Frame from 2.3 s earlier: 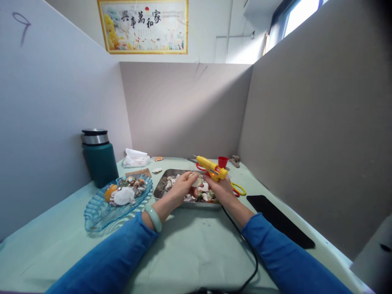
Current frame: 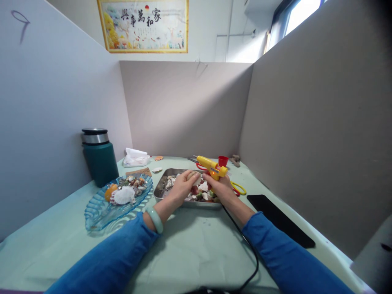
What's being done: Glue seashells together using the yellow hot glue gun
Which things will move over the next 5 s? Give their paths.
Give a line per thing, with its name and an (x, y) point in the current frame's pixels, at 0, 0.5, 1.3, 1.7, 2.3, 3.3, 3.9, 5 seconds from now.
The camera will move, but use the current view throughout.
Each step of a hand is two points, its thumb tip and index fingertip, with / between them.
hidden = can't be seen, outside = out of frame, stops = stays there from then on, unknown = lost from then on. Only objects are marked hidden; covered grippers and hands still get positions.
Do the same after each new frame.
yellow hot glue gun: (214, 167) (213, 167) (213, 167) (212, 168) (209, 170) (206, 172) (206, 172) (218, 162)
cream-white seashell: (198, 179) (199, 180) (197, 180) (193, 176) (188, 174) (187, 174) (187, 174) (198, 178)
left hand: (202, 173)/(199, 178) (202, 173)/(200, 179) (202, 172)/(198, 179) (198, 169)/(195, 174) (192, 167)/(187, 172) (191, 169)/(187, 174) (192, 169)/(188, 174) (202, 177)/(201, 181)
right hand: (203, 173)/(204, 177) (201, 174)/(203, 176) (202, 174)/(204, 178) (202, 174)/(203, 175) (200, 177)/(203, 182) (197, 180)/(202, 184) (198, 180)/(201, 184) (204, 172)/(207, 167)

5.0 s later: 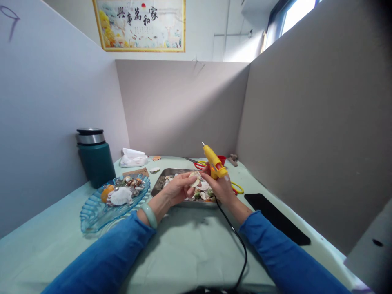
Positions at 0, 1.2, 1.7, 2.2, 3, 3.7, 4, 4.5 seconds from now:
yellow hot glue gun: (215, 162) (205, 169) stops
cream-white seashell: (195, 178) (182, 172) stops
left hand: (199, 177)/(198, 181) (183, 167)/(182, 170) (184, 166)/(182, 170) (187, 168)/(185, 172) stops
right hand: (201, 172)/(204, 167) (199, 178)/(204, 184) stops

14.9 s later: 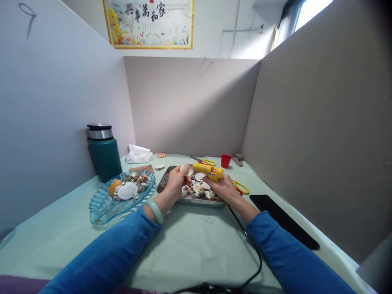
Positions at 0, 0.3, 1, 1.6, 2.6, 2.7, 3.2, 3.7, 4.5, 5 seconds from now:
yellow hot glue gun: (209, 171) (209, 170) (209, 171) (208, 171) (210, 170) (209, 170) (211, 169) (215, 168) stops
cream-white seashell: (187, 171) (189, 171) (189, 171) (189, 171) (188, 171) (188, 171) (188, 170) (188, 170) (198, 175) (198, 175)
left hand: (193, 165)/(188, 170) (195, 166)/(191, 172) (195, 168)/(191, 172) (196, 169)/(191, 172) (193, 169)/(190, 172) (194, 169)/(190, 171) (196, 167)/(190, 172) (196, 167)/(191, 171) (204, 169)/(201, 173) (197, 166)/(202, 170)
right hand: (204, 177)/(208, 183) (204, 177)/(207, 183) (203, 178)/(207, 183) (203, 178)/(208, 184) (204, 177)/(207, 182) (204, 178)/(206, 182) (204, 176)/(207, 181) (206, 173)/(209, 180) (206, 172)/(207, 170) (206, 172)/(207, 173)

